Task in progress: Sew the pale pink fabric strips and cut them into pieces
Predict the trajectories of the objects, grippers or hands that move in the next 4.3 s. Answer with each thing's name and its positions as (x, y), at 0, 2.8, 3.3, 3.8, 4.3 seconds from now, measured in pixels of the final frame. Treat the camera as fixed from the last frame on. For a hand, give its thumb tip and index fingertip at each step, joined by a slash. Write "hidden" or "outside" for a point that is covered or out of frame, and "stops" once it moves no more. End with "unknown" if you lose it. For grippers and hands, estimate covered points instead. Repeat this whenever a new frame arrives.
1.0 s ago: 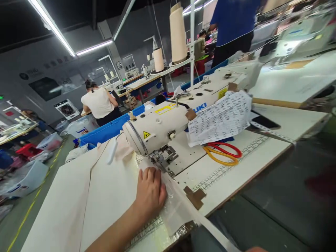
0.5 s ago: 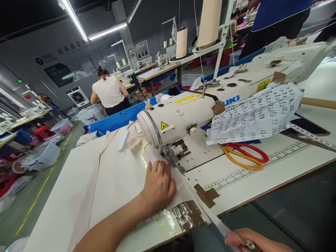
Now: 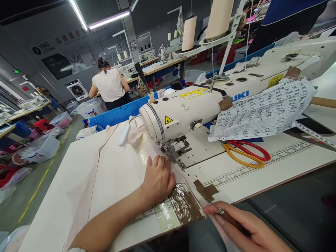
pale pink fabric strip: (193, 192) (187, 186) (185, 181) (184, 180) (170, 172)
metal tweezers: hidden hidden hidden (198, 179) (177, 161)
left hand: (173, 172)/(171, 163) (168, 169)/(167, 160) (164, 157)/(165, 157) (161, 156)/(163, 157) (162, 153)/(161, 158)

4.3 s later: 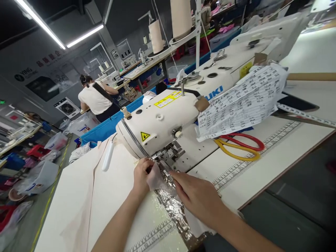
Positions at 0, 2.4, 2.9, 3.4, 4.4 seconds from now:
pale pink fabric strip: (165, 185) (188, 197) (186, 194) (189, 199) (183, 207)
metal tweezers: (170, 171) hidden hidden hidden (193, 201)
left hand: (154, 164)/(155, 169) (157, 178)/(164, 168) (154, 178)/(162, 167) (154, 179)/(163, 167) (154, 175)/(163, 169)

